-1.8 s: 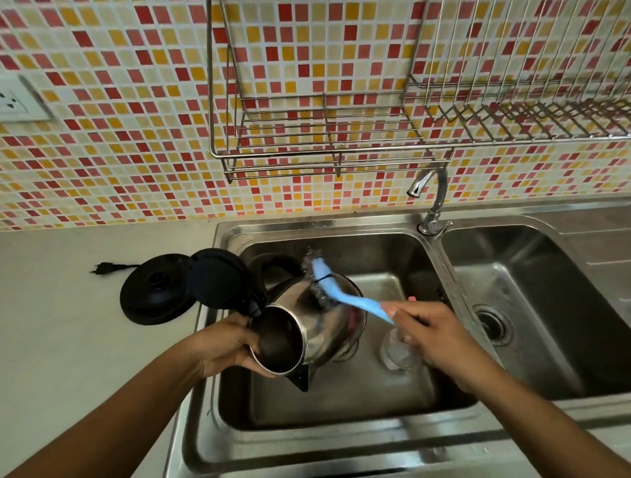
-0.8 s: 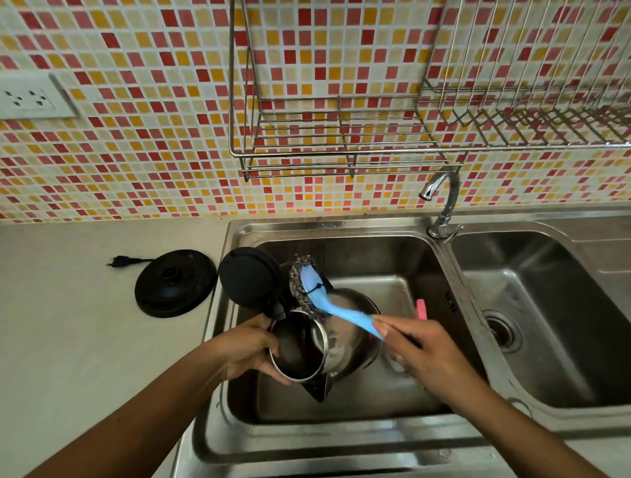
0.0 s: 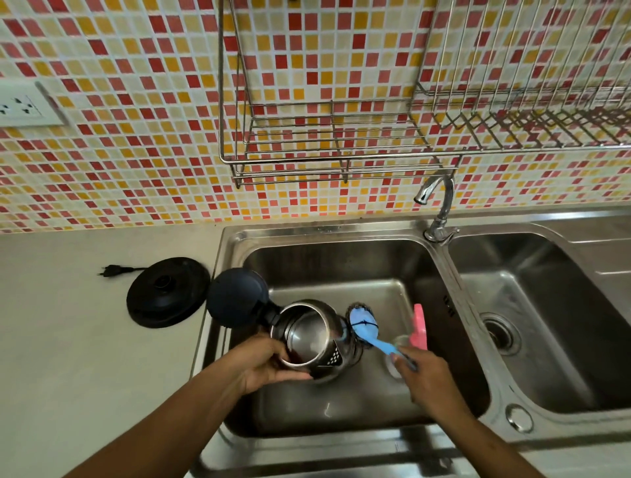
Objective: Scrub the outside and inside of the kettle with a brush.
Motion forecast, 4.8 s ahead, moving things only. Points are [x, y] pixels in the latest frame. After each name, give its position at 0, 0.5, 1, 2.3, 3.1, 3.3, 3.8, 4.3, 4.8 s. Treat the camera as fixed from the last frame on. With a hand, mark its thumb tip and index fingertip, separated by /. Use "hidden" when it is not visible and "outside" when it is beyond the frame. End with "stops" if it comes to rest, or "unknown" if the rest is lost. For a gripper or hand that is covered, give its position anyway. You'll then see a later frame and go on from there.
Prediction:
steel electric kettle with black lid: [311, 340] [321, 366] [324, 367] [313, 365] stops
blue scrub brush: [380, 343] [381, 352] [382, 344] [329, 360] [326, 359] [320, 353] [327, 357] [334, 360] [334, 339]
left hand: [281, 368]/[296, 341] [310, 378]/[307, 367] [322, 362]/[302, 364] [273, 311]/[266, 296] stops
right hand: [394, 357]/[388, 353] [391, 364]/[386, 357] [399, 361]/[395, 349] [327, 360]/[325, 355] [326, 355]/[329, 350] [316, 355]/[319, 352] [335, 345]/[330, 339] [334, 345]/[337, 344] [340, 307]/[349, 311]

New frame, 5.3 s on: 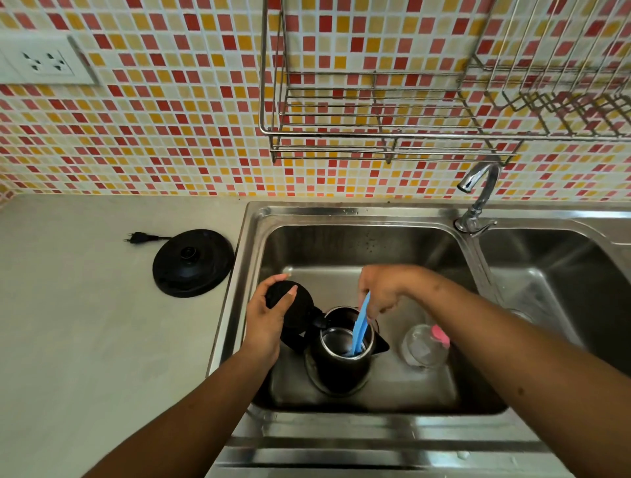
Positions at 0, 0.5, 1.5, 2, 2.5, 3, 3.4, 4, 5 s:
blue scrub brush: [360, 326] [353, 326] [353, 321] [345, 324] [359, 316] [351, 323] [357, 302] [357, 322] [359, 322]
left hand: [294, 291]/[287, 278] [294, 291]/[287, 278] [294, 299]/[287, 287] [294, 304]/[288, 297] [293, 304]/[288, 296] [294, 303]/[288, 297] [293, 303]/[287, 297] [296, 297]/[289, 294] [298, 299]/[289, 296]
right hand: [368, 318]/[365, 312] [358, 307]/[361, 308] [380, 320]/[370, 316] [343, 321]/[340, 317] [363, 319]/[352, 310] [363, 314]/[361, 326] [366, 261]/[369, 277] [353, 293]/[371, 296] [348, 318]/[349, 313]

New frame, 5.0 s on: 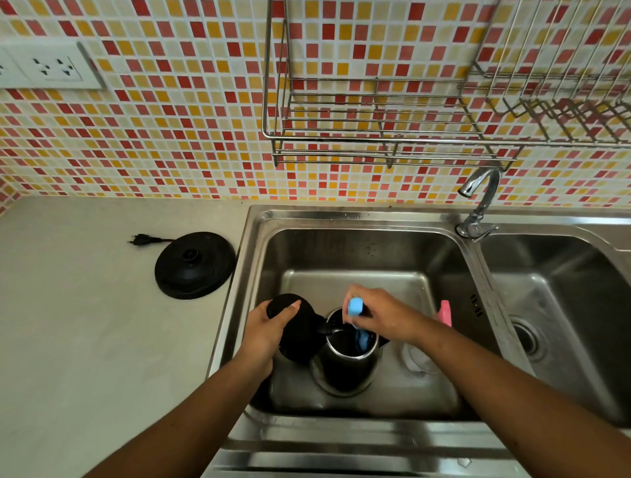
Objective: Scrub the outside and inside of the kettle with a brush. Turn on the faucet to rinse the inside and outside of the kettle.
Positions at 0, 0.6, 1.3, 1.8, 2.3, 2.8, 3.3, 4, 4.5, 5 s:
steel electric kettle with black lid: [344, 352] [344, 352] [344, 351] [342, 346] [334, 334] [335, 331] [347, 325] [399, 271] [410, 249] [433, 253]
blue scrub brush: [360, 326] [359, 326] [358, 316] [381, 306] [403, 300] [396, 332] [402, 346] stops
chrome faucet lever: [487, 232] [487, 232] [487, 232] [487, 232] [487, 232] [487, 232] [487, 232] [474, 238] [480, 233] [480, 233]
left hand: [299, 302]/[290, 299] [297, 301]/[290, 299] [296, 300]/[288, 301] [291, 301]/[280, 300] [282, 311]/[272, 305] [310, 340]/[302, 320] [334, 307]/[316, 301] [362, 226]/[353, 261] [396, 207]/[391, 232] [427, 212]/[414, 236]
right hand: [349, 322]/[349, 317] [340, 313]/[353, 307] [377, 275]/[384, 290] [403, 264]/[406, 285] [417, 300]/[411, 297] [393, 387]/[389, 354] [416, 292]/[417, 269] [449, 264]/[451, 239] [409, 249]/[418, 212] [438, 271]/[437, 232]

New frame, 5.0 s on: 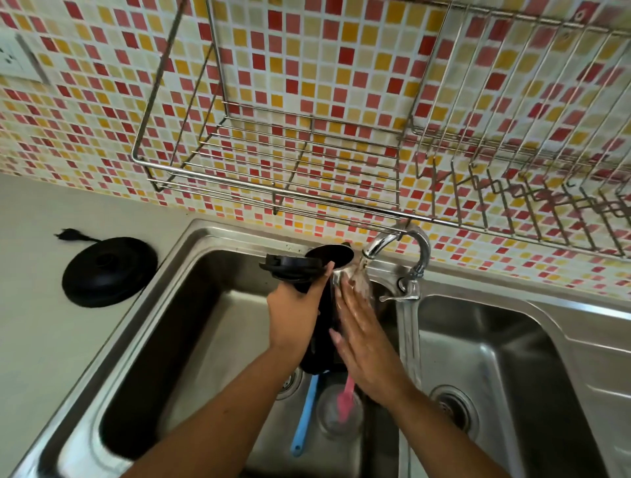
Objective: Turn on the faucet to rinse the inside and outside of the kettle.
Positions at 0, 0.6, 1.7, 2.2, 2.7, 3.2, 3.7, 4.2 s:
steel electric kettle with black lid: [330, 310] [322, 310] [309, 289] [319, 315] [327, 301] [322, 305] [333, 317] [328, 315]
left hand: [329, 266]/[320, 287] [308, 277]/[292, 310] [282, 264]/[274, 294] unknown
right hand: [335, 330]/[345, 287] [344, 289]/[350, 258] [345, 271]/[345, 260] [338, 288]/[342, 289] [340, 316]/[358, 292] [365, 288]/[356, 281] [360, 260]/[330, 272] [352, 269]/[332, 273]

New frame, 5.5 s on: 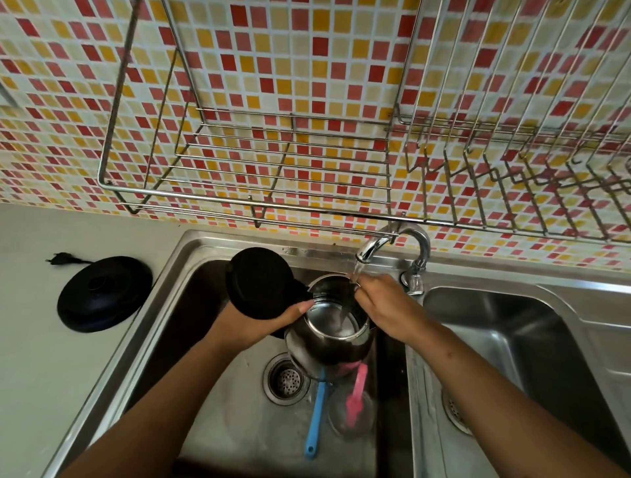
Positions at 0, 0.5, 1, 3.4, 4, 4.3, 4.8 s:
steel electric kettle with black lid: [327, 325] [320, 304] [317, 312] [220, 436] [183, 421] [192, 409] [204, 386]
left hand: [308, 311]/[303, 299] [294, 279]/[275, 272] [284, 289]/[267, 283] [237, 404]/[217, 376] [293, 380]/[255, 355] [299, 391]/[277, 356] [308, 388]/[301, 347]
right hand: [353, 287]/[349, 288] [351, 280]/[365, 258] [370, 284]/[370, 280] [305, 376]/[306, 362] [404, 438]/[436, 408] [403, 437]/[435, 409] [409, 438]/[439, 409]

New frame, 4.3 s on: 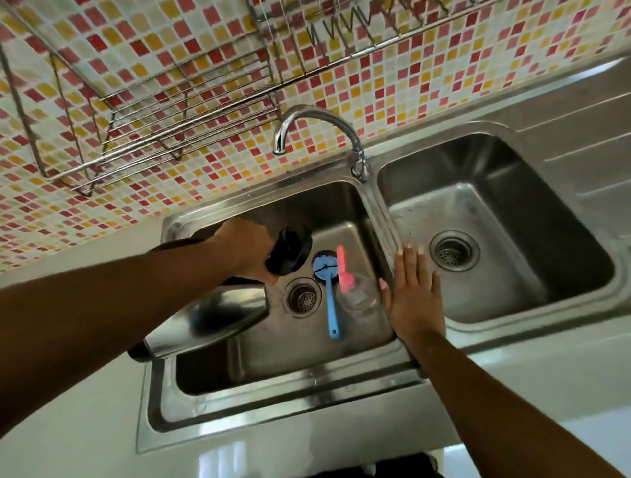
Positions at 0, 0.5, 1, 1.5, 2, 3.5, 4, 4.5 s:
steel electric kettle with black lid: [204, 313] [207, 297] [208, 299] [236, 291] [261, 247] [276, 210] [265, 208] [280, 219]
chrome faucet lever: [363, 172] [363, 172] [363, 172] [363, 172] [356, 173] [335, 174] stops
left hand: [282, 275]/[256, 259] [291, 273]/[273, 248] [291, 260]/[266, 241] [241, 248]/[217, 253] [215, 204]/[219, 223] [246, 180]/[245, 214] [232, 184]/[236, 215] [259, 219]/[250, 223]
right hand: [385, 281]/[405, 251] [388, 278]/[407, 249] [386, 280]/[406, 250] [371, 266]/[393, 238] [334, 182]/[345, 160] [294, 172]/[298, 171] [301, 178]/[301, 188] [296, 195]/[308, 199]

